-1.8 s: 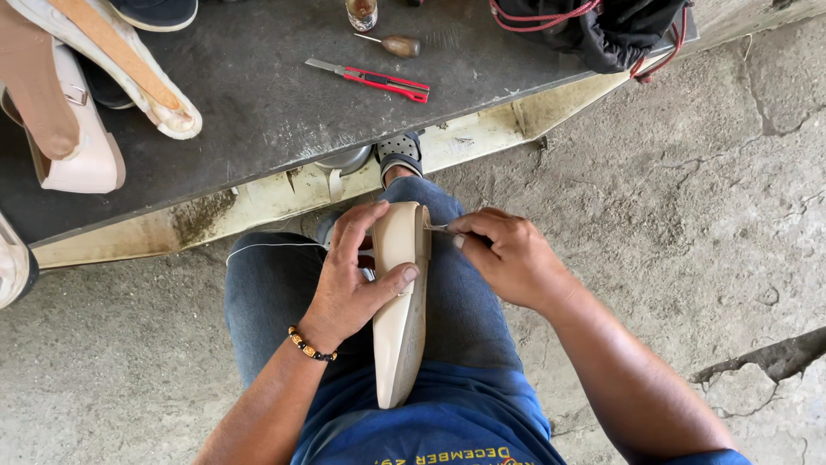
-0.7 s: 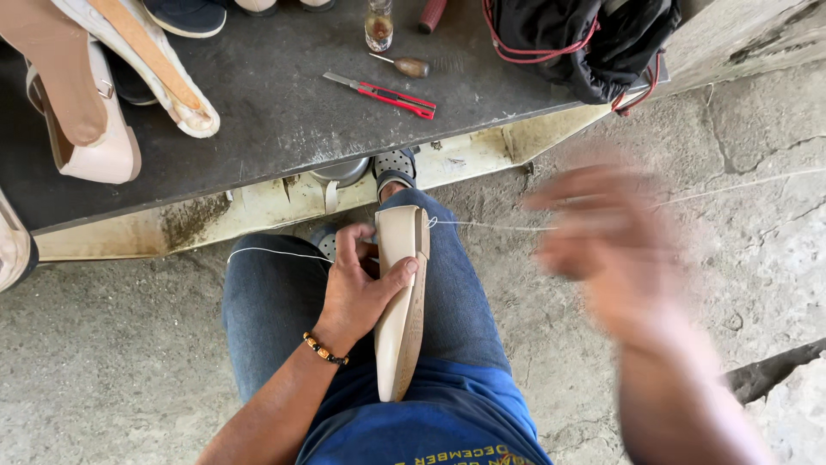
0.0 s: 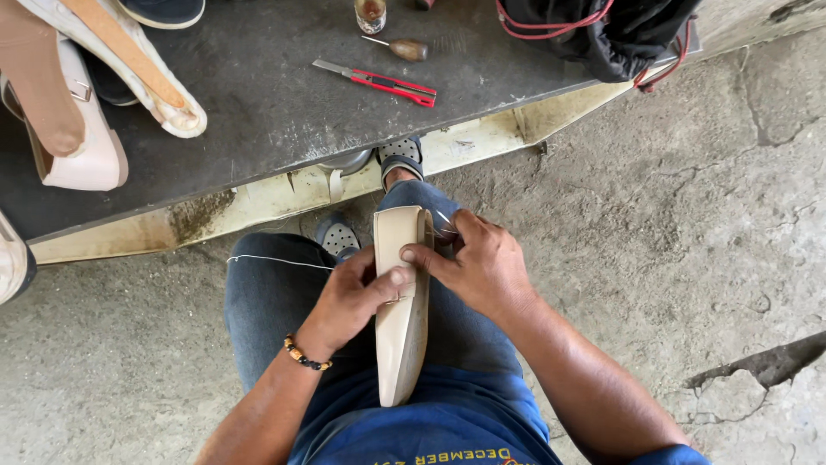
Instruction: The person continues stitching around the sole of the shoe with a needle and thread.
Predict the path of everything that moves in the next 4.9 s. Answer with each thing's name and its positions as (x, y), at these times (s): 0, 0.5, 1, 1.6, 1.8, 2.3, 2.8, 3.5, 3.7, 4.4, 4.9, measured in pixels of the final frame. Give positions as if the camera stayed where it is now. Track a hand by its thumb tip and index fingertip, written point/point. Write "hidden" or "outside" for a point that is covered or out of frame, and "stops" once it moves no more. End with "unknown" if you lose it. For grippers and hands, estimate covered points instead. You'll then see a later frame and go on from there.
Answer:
beige buckled flat shoe: (403, 305) (405, 293) (404, 303) (403, 304) (407, 304) (416, 304) (419, 295) (414, 304) (414, 302) (404, 300) (401, 301)
wooden-handled stitching awl: (450, 227) (455, 226) (482, 252) (464, 262) (468, 257) (468, 247) (448, 241) (453, 243) (453, 239) (470, 229) (445, 246)
white thread: (441, 234) (436, 223) (444, 232) (448, 233) (448, 233) (448, 233) (448, 233) (271, 266) (278, 264) (442, 225) (428, 232)
left hand: (405, 275)/(392, 288) (380, 257)/(375, 268) (414, 272)/(410, 256) (413, 273)/(410, 258) (389, 277)/(408, 261) (431, 276)/(437, 250) (435, 268)/(442, 242) (396, 254)/(403, 253) (410, 262)/(416, 252) (405, 260)/(400, 238) (360, 271)/(327, 218)
right hand: (410, 258)/(454, 249) (424, 252)/(447, 235) (487, 267)/(466, 251) (464, 273)/(441, 251) (479, 264)/(453, 249) (489, 254)/(455, 251) (459, 249)/(454, 260) (458, 247)/(456, 255) (454, 246)/(460, 253) (441, 257)/(458, 255) (433, 265)/(437, 258)

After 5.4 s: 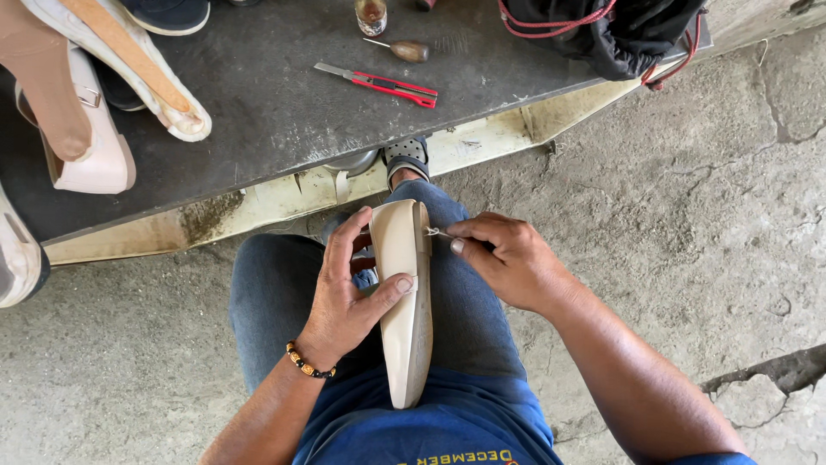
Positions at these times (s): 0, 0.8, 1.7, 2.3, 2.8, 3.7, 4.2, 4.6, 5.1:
wooden-handled stitching awl: (462, 238) (469, 245) (461, 235) (461, 241) (460, 243) (472, 254) (480, 262) (439, 231) (499, 243)
white thread: (432, 232) (443, 229) (432, 225) (431, 236) (430, 235) (563, 218) (425, 243) (424, 219) (434, 223)
left hand: (409, 287)/(368, 219) (410, 285)/(375, 221) (406, 283)/(386, 225) (406, 282)/(387, 226) (406, 283)/(387, 226) (392, 272)/(370, 216) (406, 277)/(403, 271) (358, 278)/(349, 299) (403, 278)/(399, 269)
right hand: (460, 244)/(449, 239) (473, 256)/(464, 250) (458, 246)/(449, 241) (459, 248)/(448, 244) (459, 250)/(448, 245) (687, 206)/(687, 199) (465, 244)/(439, 252) (401, 257)/(441, 249) (482, 227)/(475, 221)

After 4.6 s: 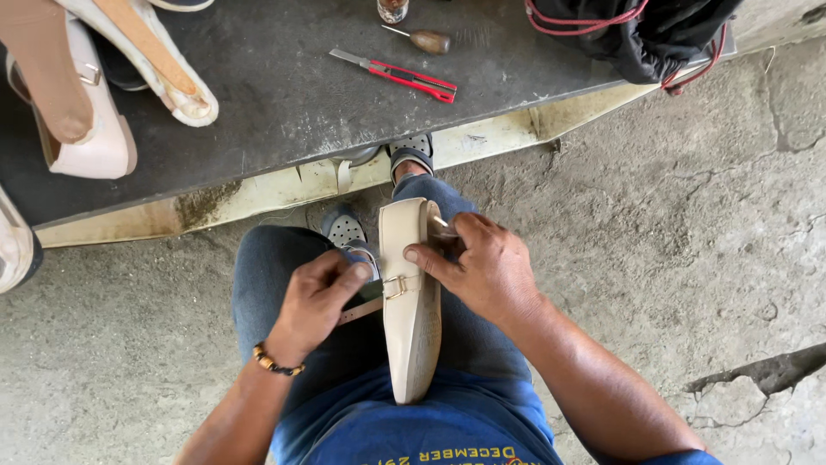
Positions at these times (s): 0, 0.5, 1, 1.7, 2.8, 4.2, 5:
beige buckled flat shoe: (412, 298) (409, 303) (412, 305) (420, 305) (432, 296) (427, 304) (419, 301)
wooden-handled stitching awl: (453, 234) (512, 247) (467, 272) (478, 262) (470, 249) (468, 246) (481, 266)
white thread: (438, 221) (447, 224) (459, 228) (459, 228) (389, 236) (467, 230) (458, 240)
left hand: (365, 277)/(355, 298) (413, 280)/(408, 270) (419, 280)/(414, 265) (416, 290)/(435, 261) (381, 261)/(384, 254) (421, 274)/(431, 257) (411, 243)/(417, 251)
right hand: (413, 258)/(453, 252) (496, 231)/(488, 224) (463, 290)/(446, 256) (501, 272)/(470, 258) (477, 261)/(486, 265) (463, 259)/(474, 264) (454, 278)/(481, 290)

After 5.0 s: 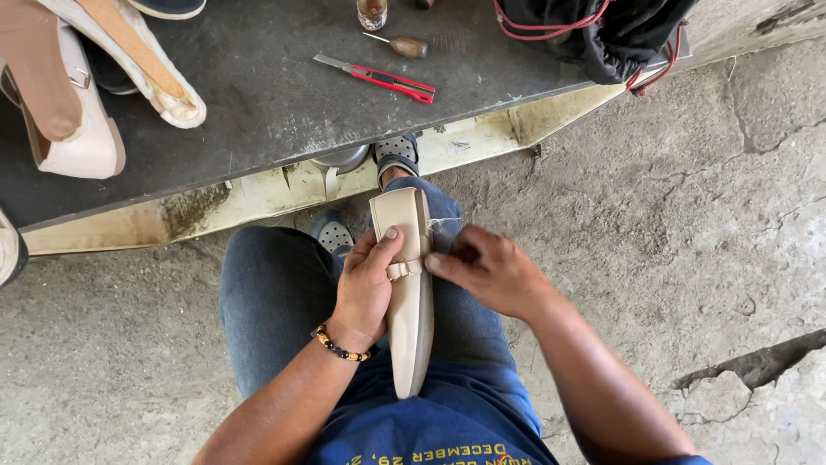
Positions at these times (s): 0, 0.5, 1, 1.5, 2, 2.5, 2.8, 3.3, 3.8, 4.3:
wooden-handled stitching awl: (465, 252) (451, 254) (452, 245) (442, 242) (461, 232) (444, 239) (457, 233) (459, 235) (465, 248) hidden
white thread: (440, 222) (439, 221) (440, 220) (440, 220) (445, 225) (310, 240) (441, 217) (442, 218) (444, 225) (555, 206)
left hand: (398, 233)/(404, 241) (394, 239)/(398, 249) (395, 240)/(397, 251) (397, 241)/(399, 251) (402, 230)/(409, 238) (255, 252)/(238, 231) (393, 266)/(349, 204) (396, 262)/(357, 203) (393, 258)/(369, 205) (397, 257)/(378, 217)
right hand: (438, 263)/(465, 276) (453, 267)/(444, 261) (454, 251)/(443, 248) (444, 248)/(437, 256) (434, 257)/(454, 254) (415, 262)/(433, 256) (455, 245)/(449, 241) (465, 243)/(454, 239) (474, 253)/(457, 258) (710, 287)/(679, 246)

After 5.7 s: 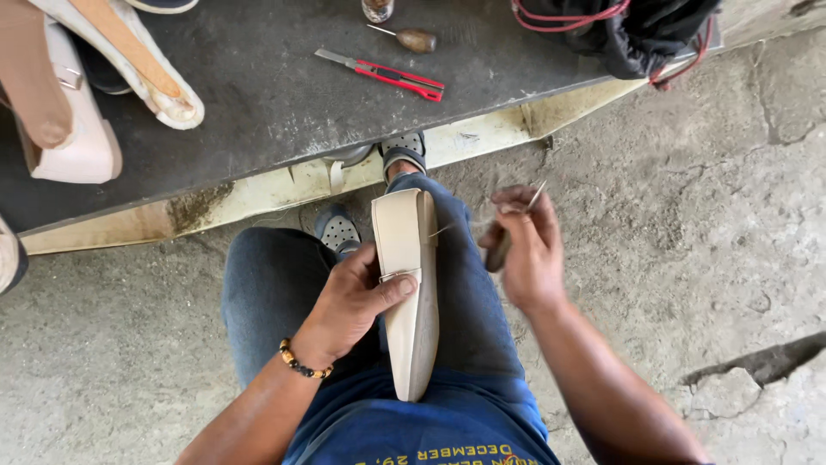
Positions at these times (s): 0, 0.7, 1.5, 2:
beige buckled flat shoe: (409, 293) (402, 293) (420, 293) (426, 295)
wooden-handled stitching awl: (510, 234) (452, 267) (472, 254) (457, 247)
left hand: (417, 285)/(411, 265) (403, 284)/(404, 260) (429, 276)/(440, 258) (427, 274)/(440, 256)
right hand: (496, 221)/(487, 209) (457, 281)/(432, 254) (489, 263)/(459, 254) (475, 253)/(462, 263)

